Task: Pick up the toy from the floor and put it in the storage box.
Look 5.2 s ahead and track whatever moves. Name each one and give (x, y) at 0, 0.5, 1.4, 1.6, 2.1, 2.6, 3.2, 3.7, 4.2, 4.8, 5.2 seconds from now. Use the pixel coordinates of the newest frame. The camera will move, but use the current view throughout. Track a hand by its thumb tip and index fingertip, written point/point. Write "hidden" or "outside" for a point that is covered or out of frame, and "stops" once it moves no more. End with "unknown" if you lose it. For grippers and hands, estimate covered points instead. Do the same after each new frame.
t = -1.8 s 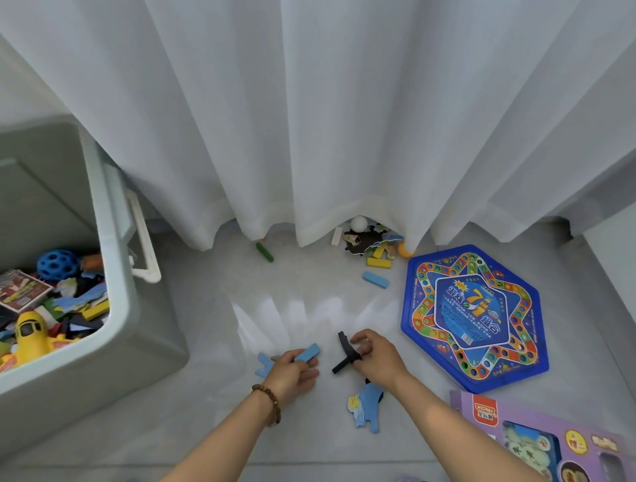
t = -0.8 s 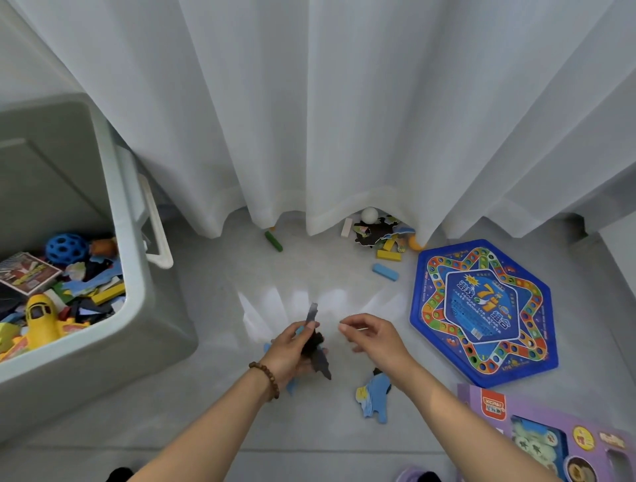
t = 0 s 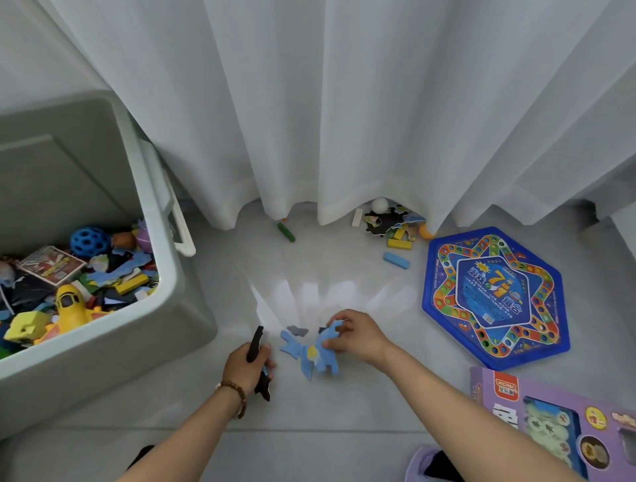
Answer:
black flat puzzle pieces: (259, 363) (263, 368) (264, 373) (272, 359) outside hidden hidden hidden hidden hidden hidden
blue and yellow puzzle piece: (320, 353) (289, 345) (297, 353) (309, 343) (85, 154) hidden hidden hidden hidden hidden hidden
bunch of puzzle pieces and blocks: (392, 223) (392, 223) (392, 223) (392, 223) (392, 223) (392, 223) (392, 223) (393, 227) (383, 241) (372, 275) (371, 280)
white ball: (380, 205) (380, 205) (380, 205) (380, 205) (380, 205) (380, 205) (380, 205) (380, 207) (374, 221) (359, 259) (341, 273)
orange ball: (426, 231) (426, 231) (426, 231) (426, 231) (426, 231) (426, 231) hidden hidden hidden hidden (403, 309)
yellow wooden block: (399, 244) (399, 244) (399, 244) (399, 244) (399, 244) (399, 244) (399, 244) (399, 244) (394, 250) (387, 283) (391, 281)
white wooden block: (358, 217) (358, 217) (358, 217) (358, 217) (358, 217) (358, 217) (358, 217) hidden hidden (358, 275) (352, 292)
light blue wooden block: (396, 260) (396, 260) (396, 260) (396, 260) (396, 260) (396, 260) (396, 260) (396, 260) (395, 260) (385, 297) (386, 298)
left hand: (267, 343)/(268, 359) (275, 343)/(280, 352) (278, 351)/(281, 354) (287, 336)/(294, 337) (1, 126)/(19, 165) (236, 134)/(244, 137) (371, 207)/(369, 193) (386, 210)/(383, 193) (383, 248)/(384, 206) (376, 288)/(369, 243) (353, 272)/(348, 257)
right hand: (328, 348)/(329, 330) (291, 353)/(295, 332) (291, 355)/(302, 335) (299, 345)/(312, 325) (71, 165)/(84, 128) (328, 211)/(325, 206) (394, 197)/(393, 197) (416, 199)/(411, 201) (386, 226)/(388, 211) (378, 255)/(380, 238) (382, 295)/(391, 264)

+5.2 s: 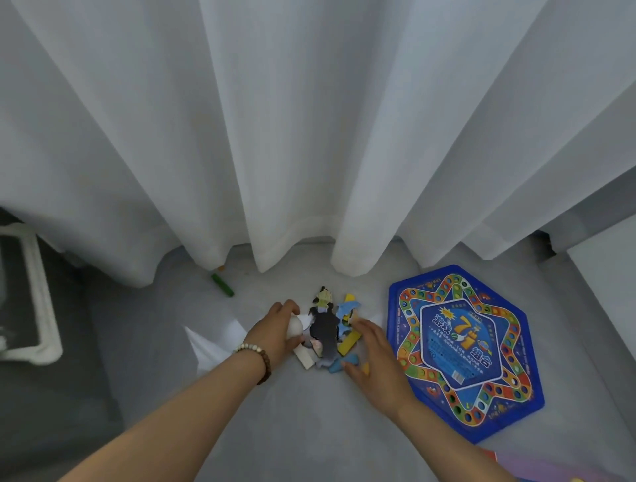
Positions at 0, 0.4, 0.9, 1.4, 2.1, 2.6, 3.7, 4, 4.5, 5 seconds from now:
bunch of puzzle pieces and blocks: (329, 331) (328, 328) (328, 328) (328, 328) (328, 328) (324, 324) (343, 357) (345, 363) (343, 361) (335, 348)
white ball: (293, 326) (275, 331) (76, 309) (5, 349) outside stops
orange ball: (366, 368) (319, 337) (228, 278) (117, 304) outside stops
yellow wooden block: (349, 343) (350, 344) (350, 344) (350, 344) (350, 344) (345, 359) (325, 313) stops
light blue wooden block: (344, 364) (346, 379) stops
left hand: (304, 332)/(299, 312) (288, 347)/(276, 326) outside outside (283, 330)/(265, 301) (304, 304)/(321, 313) (314, 335)/(310, 324) (316, 346)/(305, 331) (322, 353)/(312, 333) (333, 324)/(341, 338)
right hand: (339, 359)/(348, 319) (366, 414)/(362, 377) (9, 383)/(44, 385) outside/(65, 361) (348, 317)/(377, 297) (315, 326)/(336, 310) (349, 352)/(355, 353) (351, 351)/(354, 343) (346, 351)/(350, 340) (341, 333)/(339, 326)

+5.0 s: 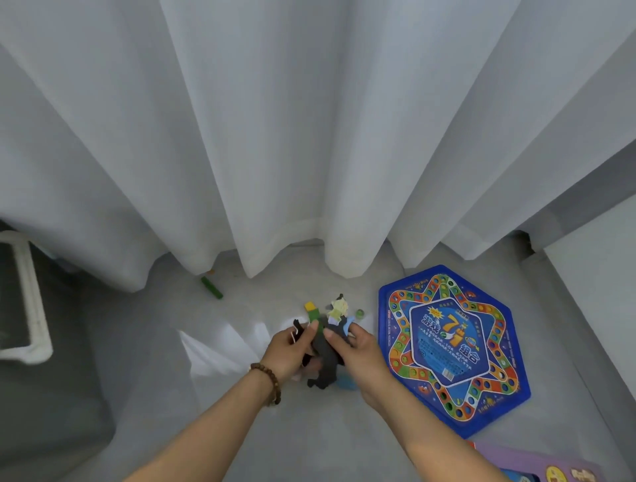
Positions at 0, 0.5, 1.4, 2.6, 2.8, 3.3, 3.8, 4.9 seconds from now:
bunch of puzzle pieces and blocks: (323, 346) (51, 229) hidden hidden hidden hidden hidden hidden
green wooden block: (212, 287) (212, 287) (212, 287) (212, 287) (212, 287) (214, 289) (218, 282) (281, 330)
whitish marble: hidden hidden hidden hidden hidden (235, 274) (262, 293) hidden
left hand: (318, 321)/(326, 335) outside (150, 260)/(153, 228) (215, 285)/(215, 240) (214, 290)/(216, 248) (219, 297)/(227, 268) (225, 285)/(223, 281) (279, 311)/(290, 328)
right hand: (326, 331)/(325, 323) outside (273, 276)/(265, 262) (236, 273)/(245, 236) (236, 273)/(246, 236) (245, 293)/(250, 262) (261, 294)/(255, 290) (312, 310)/(323, 297)

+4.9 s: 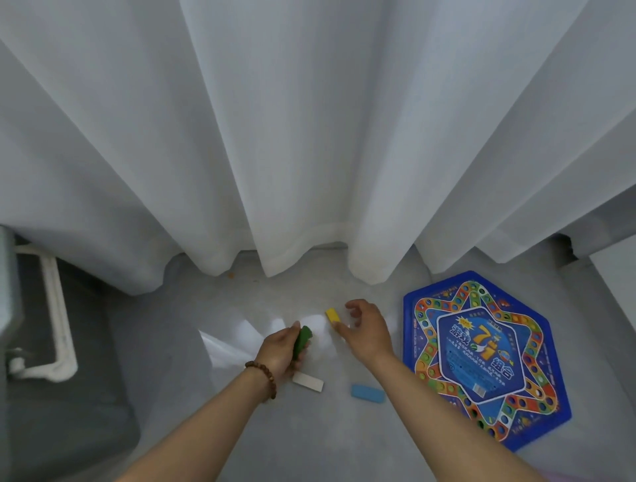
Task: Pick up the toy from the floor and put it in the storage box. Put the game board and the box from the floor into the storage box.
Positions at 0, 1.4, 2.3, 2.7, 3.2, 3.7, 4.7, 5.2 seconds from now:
green wooden block: (301, 341) (251, 325) hidden hidden hidden hidden hidden hidden
yellow wooden block: (334, 318) (325, 381) hidden hidden hidden hidden hidden hidden
blue hexagonal game board: (483, 355) (483, 355) (483, 355) (483, 355) (477, 358) (607, 368) hidden hidden
left hand: (299, 320)/(310, 338) (256, 300)/(242, 340) outside (410, 316)/(357, 298) (446, 353)/(424, 351) (504, 376)/(468, 369) outside unknown
right hand: (333, 320)/(344, 306) (323, 388)/(328, 396) (241, 312)/(284, 276) outside (543, 379)/(539, 386) outside outside (189, 253)/(320, 163)

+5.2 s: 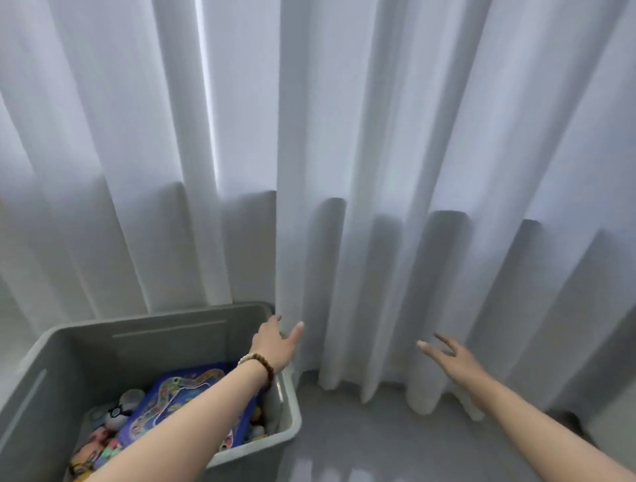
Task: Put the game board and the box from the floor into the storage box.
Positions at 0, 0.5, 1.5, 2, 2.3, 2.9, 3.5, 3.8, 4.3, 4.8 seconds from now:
purple chess game box: outside outside outside (393, 342) (266, 337) (290, 440) stops
gray-green storage box: (154, 393) (154, 393) (154, 393) (154, 393) (154, 393) (154, 393) (194, 414) (263, 421) (294, 429) (319, 402)
left hand: (302, 322)/(279, 313) outside/(515, 471) outside (374, 324)/(367, 329) (189, 318)/(179, 320) (61, 390)/outside (66, 402)/outside (134, 398)/(77, 425) (192, 416)/(137, 430) (110, 444)/(52, 448)
right hand: (417, 347)/(431, 336) outside outside (489, 376)/(508, 378) (288, 351)/(304, 347) (257, 358)/(301, 351) (280, 376)/(307, 372) (339, 398)/(363, 398) (384, 430)/(415, 422) (230, 395)/(257, 355)

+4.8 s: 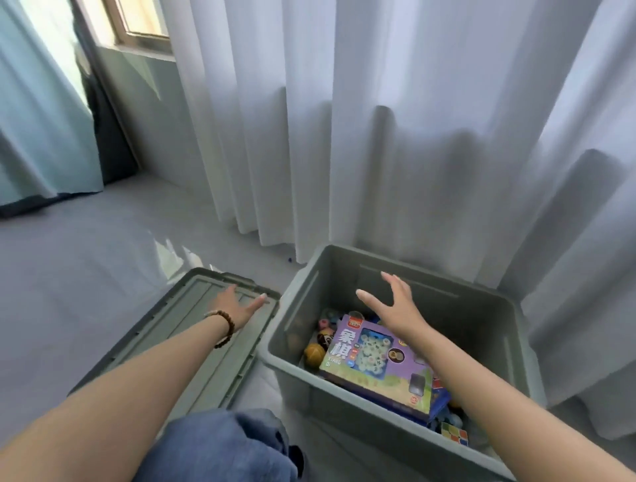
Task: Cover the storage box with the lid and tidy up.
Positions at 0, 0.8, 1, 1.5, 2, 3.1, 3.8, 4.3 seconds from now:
small white piece: hidden hidden hidden hidden (291, 256) (298, 233) hidden hidden
left hand: (266, 295)/(232, 285) (158, 392)/(119, 416) (170, 383)/(138, 405) (203, 281)/(182, 276) (245, 278)/(236, 270) (257, 278)/(243, 271) (229, 283)/(217, 275) (160, 352)/(115, 359)
right hand: (358, 291)/(382, 270) (214, 355)/(245, 356) (211, 356)/(242, 361) (219, 243)/(231, 234) (274, 253)/(282, 245) (289, 238)/(287, 237) (337, 271)/(334, 263) (207, 321)/(232, 321)

